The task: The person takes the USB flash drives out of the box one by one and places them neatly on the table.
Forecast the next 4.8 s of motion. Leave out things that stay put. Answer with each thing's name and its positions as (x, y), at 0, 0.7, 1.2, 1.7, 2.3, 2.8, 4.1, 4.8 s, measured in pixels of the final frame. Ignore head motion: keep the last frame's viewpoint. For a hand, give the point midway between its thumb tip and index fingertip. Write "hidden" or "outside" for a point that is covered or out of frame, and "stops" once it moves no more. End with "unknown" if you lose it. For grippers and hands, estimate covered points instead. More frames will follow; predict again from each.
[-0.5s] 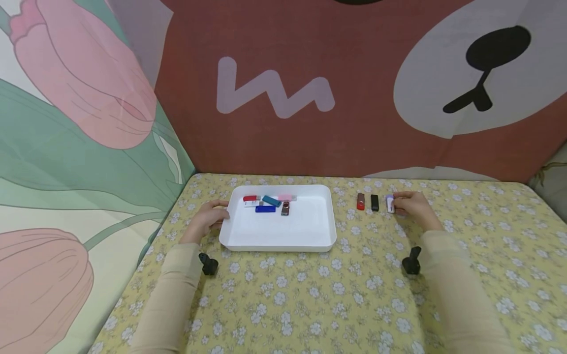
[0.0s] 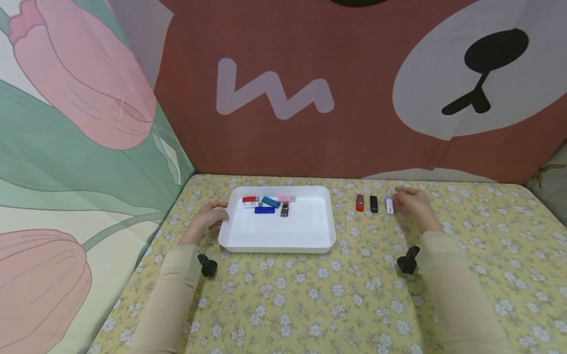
white plastic tray: (277, 219) (277, 219) (277, 219) (278, 219) (281, 220) (286, 220) stops
right hand: (399, 189) (355, 180) (321, 187) (303, 200) (298, 205) (298, 207) (294, 209) (294, 210)

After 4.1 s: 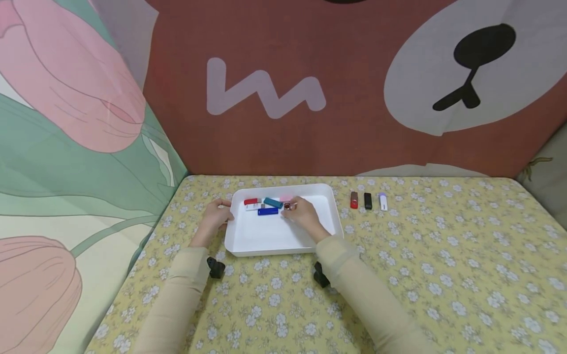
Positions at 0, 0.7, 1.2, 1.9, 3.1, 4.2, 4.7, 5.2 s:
dark red and silver USB drive: (287, 206) (287, 207) (287, 208) (287, 208) (296, 194) (329, 182) (348, 182) (363, 183)
right hand: (288, 208) (289, 209) (288, 211) (288, 212) (300, 196) (333, 180) (354, 178) (369, 179)

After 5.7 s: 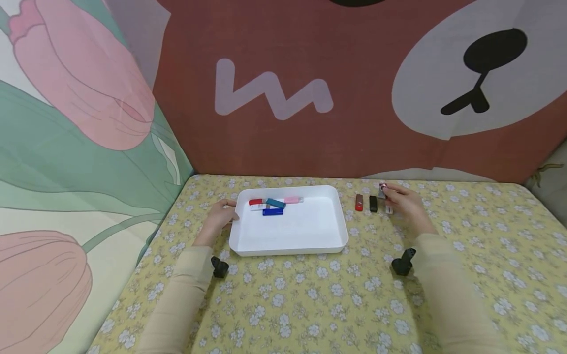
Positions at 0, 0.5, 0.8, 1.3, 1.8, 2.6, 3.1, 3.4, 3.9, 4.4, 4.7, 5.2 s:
dark red and silver USB drive: (383, 190) (395, 194) (399, 198) (402, 202) (405, 204) stops
right hand: (385, 186) (397, 191) (401, 195) (407, 197) (409, 199) (410, 202) (408, 203) (409, 203) (410, 203) (405, 190) (377, 182) (333, 185)

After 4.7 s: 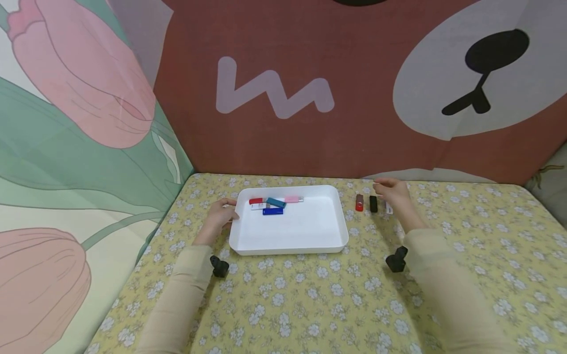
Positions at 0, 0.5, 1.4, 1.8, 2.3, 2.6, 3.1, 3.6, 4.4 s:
pink USB drive: (293, 200) (293, 200) (293, 200) (300, 205) (302, 209) (303, 209) stops
right hand: (377, 182) (333, 185) (312, 200) (308, 202) (308, 208) (309, 208) (308, 210) (308, 211) (312, 208)

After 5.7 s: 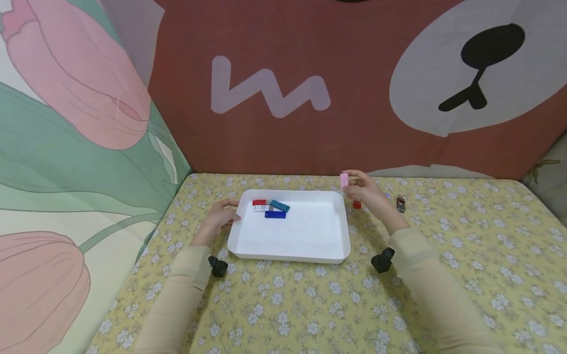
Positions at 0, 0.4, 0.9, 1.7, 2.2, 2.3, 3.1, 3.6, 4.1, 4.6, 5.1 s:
pink USB drive: (345, 182) (352, 187) (358, 201) (361, 214) stops
right hand: (346, 180) (354, 183) (360, 196) (362, 211) (362, 213) (361, 213) (362, 214) (362, 215) (363, 208) (342, 190) (303, 204)

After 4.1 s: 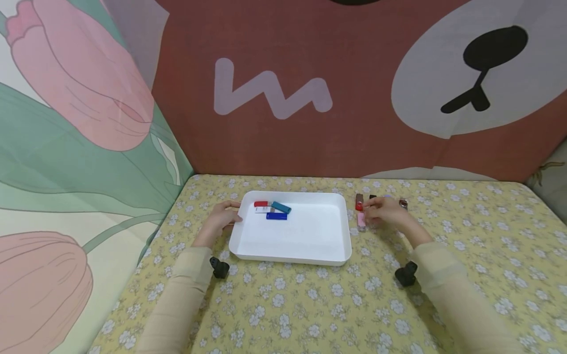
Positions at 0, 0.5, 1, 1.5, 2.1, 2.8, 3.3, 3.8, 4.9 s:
dark blue USB drive: (276, 216) (276, 216) (276, 216) (276, 216) (276, 216) (275, 215) (277, 217) (278, 218) (281, 205)
right hand: (365, 209) (344, 192) (304, 206) (288, 209) (284, 213) (282, 214) (283, 217) (285, 219) (286, 208)

